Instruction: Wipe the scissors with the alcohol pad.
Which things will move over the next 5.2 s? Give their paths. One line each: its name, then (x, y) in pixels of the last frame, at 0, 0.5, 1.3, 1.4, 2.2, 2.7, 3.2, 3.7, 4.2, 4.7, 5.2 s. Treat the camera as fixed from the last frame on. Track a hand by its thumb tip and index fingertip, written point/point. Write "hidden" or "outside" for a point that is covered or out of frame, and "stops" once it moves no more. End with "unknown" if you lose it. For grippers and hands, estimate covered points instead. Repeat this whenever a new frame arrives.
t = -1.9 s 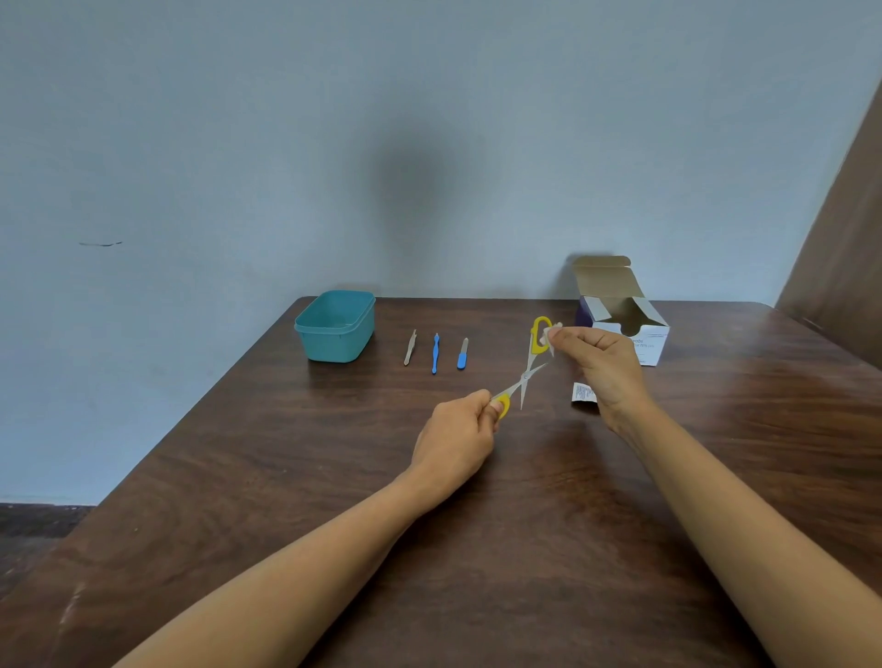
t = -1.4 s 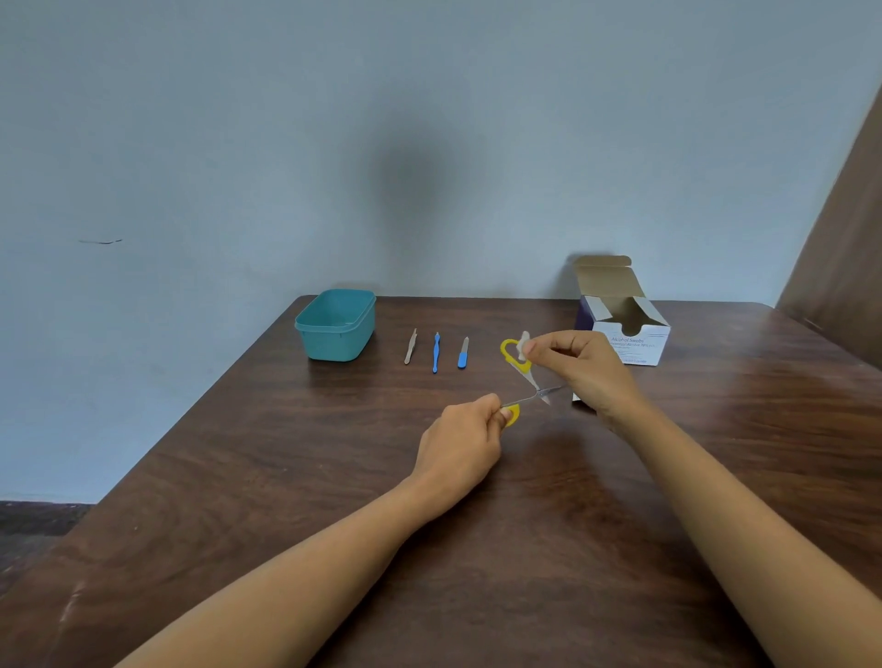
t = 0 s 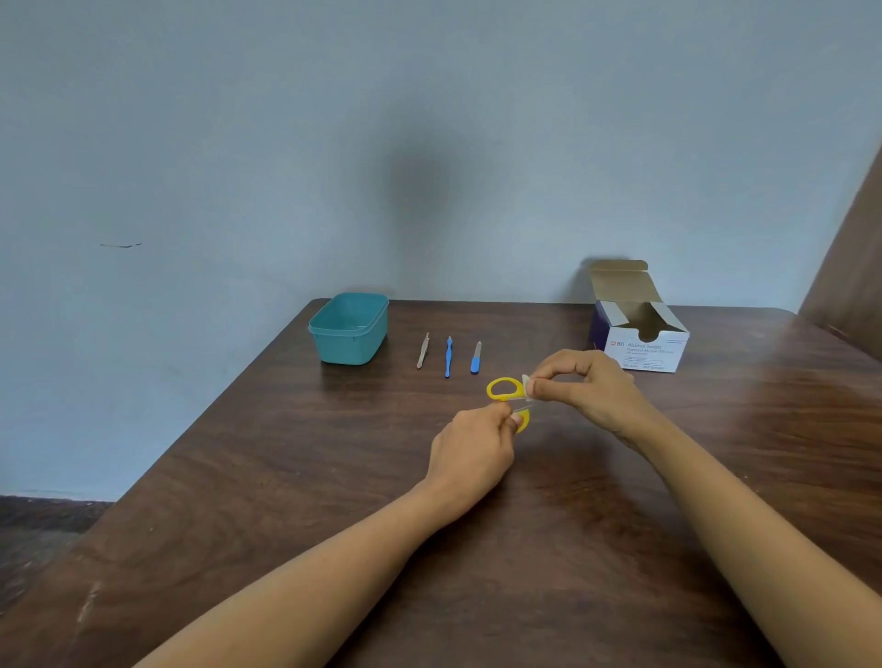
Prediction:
yellow-handled scissors: (517, 401) (518, 402) (520, 403) (521, 403) (526, 402) (546, 371) (562, 380) (542, 366) (524, 383) (513, 379) (513, 388)
white alcohol pad: (528, 387) (535, 384) (536, 389) (541, 392) (516, 372) (583, 334) (614, 346) (598, 338) (592, 384) (564, 378) (534, 394)
left hand: (516, 409)/(508, 436) (514, 409)/(508, 436) (517, 408)/(508, 435) (517, 410)/(508, 436) (523, 411)/(512, 433) (511, 393)/(500, 421) (518, 396)/(506, 425) (501, 381)/(508, 410) (474, 364)/(489, 385) (463, 357)/(470, 379) (470, 358)/(477, 385)
right hand: (526, 383)/(522, 386) (530, 375)/(542, 394) (531, 385)/(540, 395) (536, 390)/(546, 399) (515, 366)/(515, 384) (575, 326)/(567, 338) (621, 341)/(607, 347) (607, 329)/(587, 337) (588, 383)/(579, 390) (561, 383)/(568, 388) (532, 399)/(535, 403)

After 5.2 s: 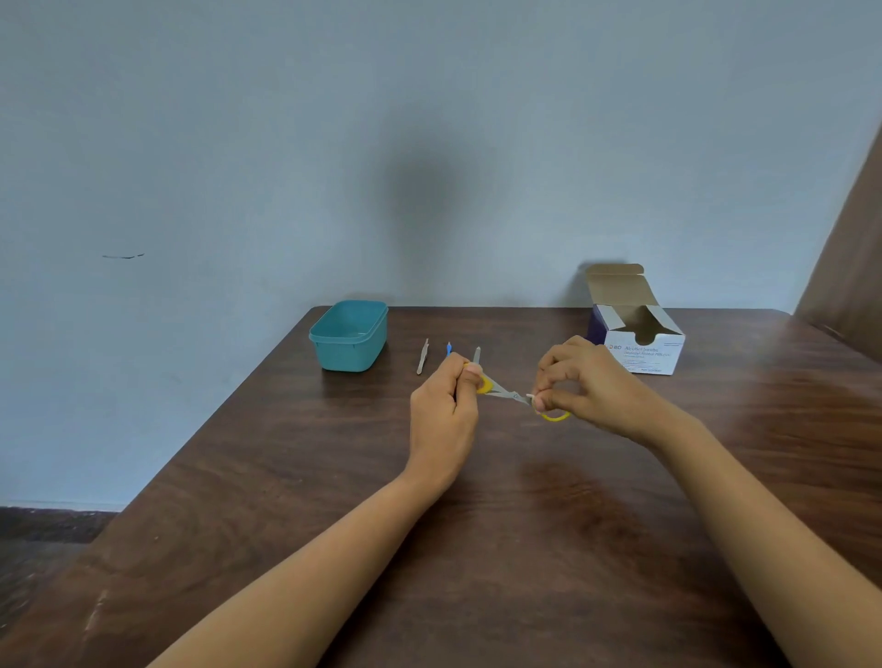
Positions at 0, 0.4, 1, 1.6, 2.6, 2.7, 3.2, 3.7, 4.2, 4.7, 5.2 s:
yellow-handled scissors: (511, 394) (512, 393) (511, 391) (504, 392) (507, 393) (508, 393) (505, 392) (500, 388) (495, 363) (534, 363) (520, 353)
white alcohol pad: (532, 399) (535, 391) (530, 388) (518, 393) (524, 393) (533, 394) (516, 399) (552, 390) (549, 361) (546, 352) (511, 366)
left hand: (468, 364)/(475, 391) (463, 369)/(477, 391) (461, 368)/(474, 393) (461, 370)/(469, 395) (460, 368)/(468, 393) (461, 367)/(467, 394) (463, 368)/(471, 395) (445, 364)/(461, 386) (438, 359)/(458, 377) (512, 388)/(514, 412) (507, 389)/(514, 412)
right hand: (530, 404)/(533, 408) (529, 393)/(536, 397) (528, 388)/(541, 398) (516, 393)/(521, 400) (518, 392)/(531, 405) (530, 391)/(540, 400) (511, 398)/(521, 406) (550, 390)/(557, 400) (547, 354)/(546, 356) (545, 344)/(541, 354) (508, 367)/(503, 368)

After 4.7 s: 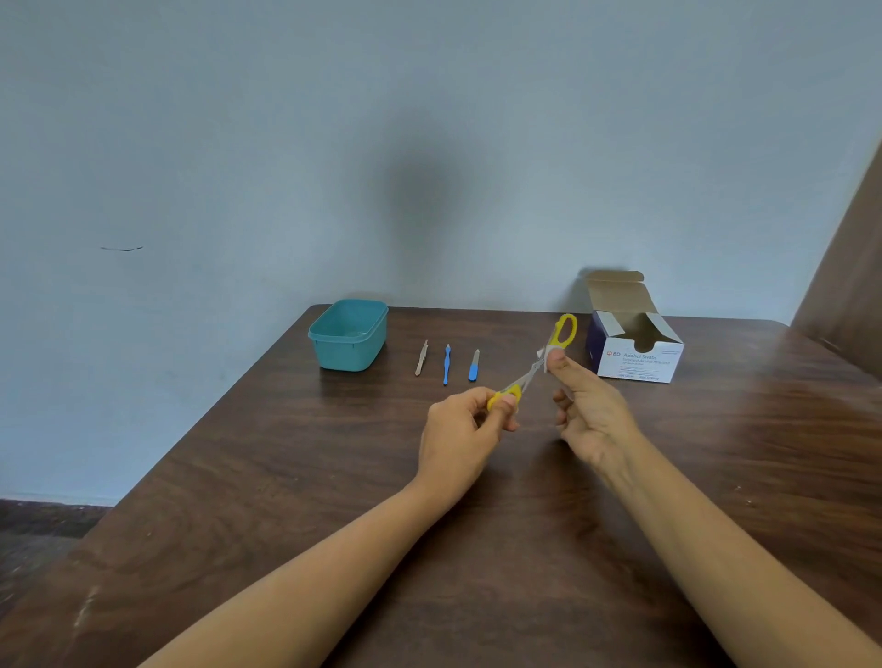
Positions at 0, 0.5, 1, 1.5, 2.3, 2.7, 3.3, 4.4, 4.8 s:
yellow-handled scissors: (533, 368) (521, 357) (523, 357) (530, 357) (523, 356) (507, 387) (479, 390) (541, 369) (543, 380)
white alcohol pad: (546, 357) (511, 370) (515, 367) (521, 375) (520, 386) (521, 416) (513, 411) (598, 338) (585, 344)
left hand: (511, 392)/(512, 416) (506, 392)/(512, 416) (509, 395)/(515, 415) (508, 394)/(516, 414) (509, 386)/(518, 414) (459, 342)/(465, 340) (448, 349)/(456, 350) (514, 395)/(513, 411) (527, 414)/(526, 432)
right hand: (545, 349)/(541, 358) (508, 371)/(502, 372) (513, 366)/(508, 369) (518, 372)/(517, 370) (508, 381)/(505, 404) (513, 420)/(513, 430) (511, 416)/(505, 432) (592, 331)/(576, 339) (572, 340)/(561, 354)

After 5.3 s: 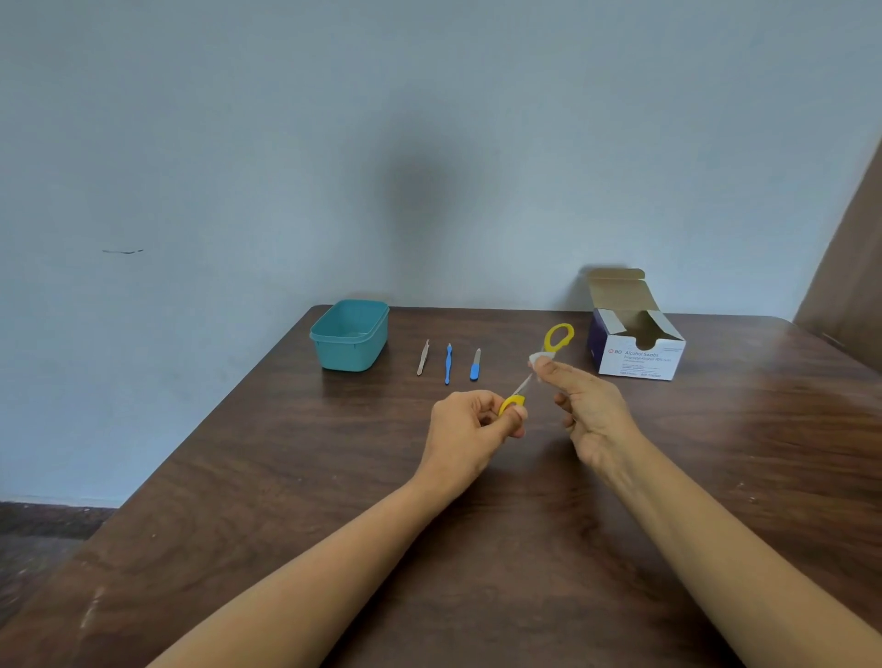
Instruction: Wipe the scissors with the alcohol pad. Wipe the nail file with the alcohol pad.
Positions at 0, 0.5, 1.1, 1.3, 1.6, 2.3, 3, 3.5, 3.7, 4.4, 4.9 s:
yellow-handled scissors: (535, 370) (529, 370) (548, 380) (542, 382) (533, 397) (527, 391) (482, 361) (472, 362) (447, 350) (354, 318) hidden
white alcohol pad: (537, 361) (531, 360) (585, 343) (592, 348) (593, 378) (582, 381) (500, 389) (494, 375) (494, 344) (448, 351) (447, 358)
left hand: (523, 405)/(522, 422) (519, 403)/(518, 421) (534, 413)/(529, 432) (520, 415)/(517, 426) (500, 414)/(498, 417) (496, 403)/(495, 405) (484, 374)/(485, 379) (471, 369)/(468, 376) (448, 354)/(442, 362) (355, 316)/(327, 313) (362, 333)/(337, 319)
right hand: (533, 357)/(533, 362) (528, 358)/(526, 363) (580, 336)/(584, 349) (585, 340)/(579, 357) (590, 381)/(584, 392) (571, 385)/(578, 388) (490, 387)/(494, 391) (490, 367)/(489, 377) (490, 338)/(493, 345) (446, 344)/(445, 359) (443, 350)/(444, 366)

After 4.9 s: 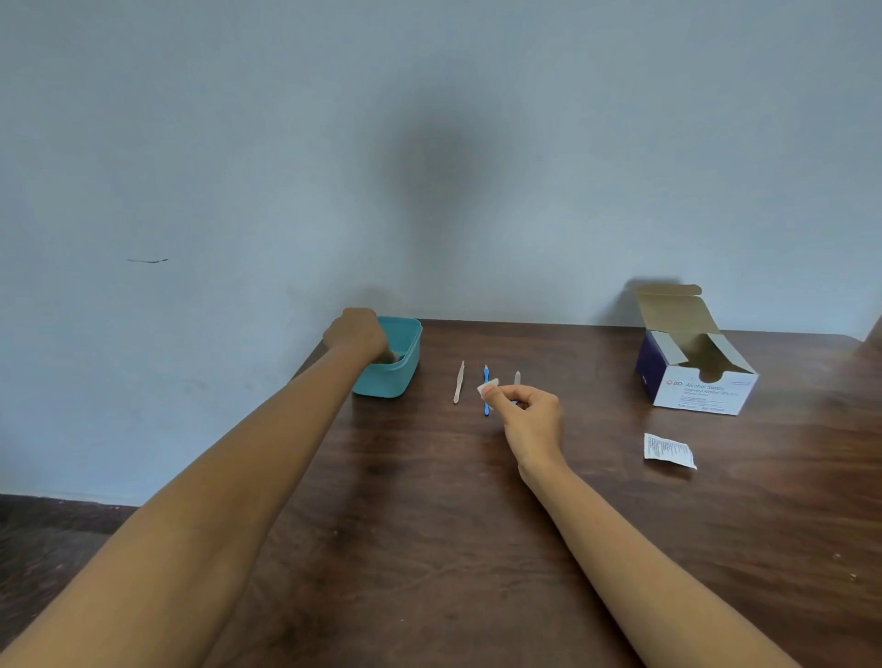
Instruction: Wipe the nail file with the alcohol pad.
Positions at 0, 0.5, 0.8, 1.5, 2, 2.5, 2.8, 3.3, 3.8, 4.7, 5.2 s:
white alcohol pad: (488, 388) (483, 391) (485, 389) (583, 360) (579, 361) (603, 381) (600, 406) (589, 425) (593, 415) (590, 428) (585, 425)
blue-handled metal nail file: (517, 379) (517, 379) (517, 379) hidden hidden (535, 381) (556, 418) (560, 435) (568, 439) (562, 447) (562, 447)
left hand: (395, 356)/(368, 339) (369, 343)/(366, 339) (369, 344)/(367, 338) (533, 382)/(512, 375) (513, 393)/(515, 393) (530, 407)/(522, 412) (551, 449)/(551, 450) (563, 467)/(561, 466) (564, 473)/(563, 471) (559, 477)/(561, 477) (558, 476)/(561, 474)
right hand: (485, 380)/(485, 397) (481, 381)/(481, 396) (483, 379)/(483, 394) (578, 360)/(579, 360) (574, 360)/(573, 359) (595, 383)/(593, 381) (597, 412)/(594, 409) (584, 430)/(575, 430) (592, 420)/(582, 413) (582, 433)/(575, 430) (578, 428)/(575, 433)

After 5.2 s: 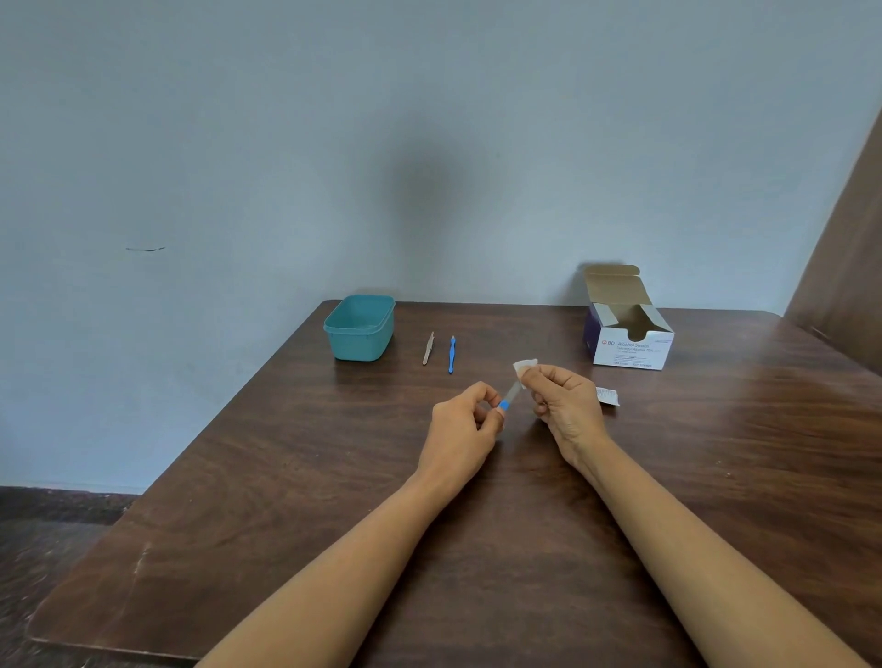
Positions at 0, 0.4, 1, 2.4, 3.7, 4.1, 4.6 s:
white alcohol pad: (525, 368) (525, 371) (527, 369) (534, 380) (532, 375) (526, 368) (503, 386)
right hand: (519, 371)/(517, 375) (522, 372)/(517, 370) (527, 370)/(518, 372) (538, 361)/(525, 377) (535, 360)/(530, 363) (523, 368)/(526, 362) (501, 386)/(497, 380)

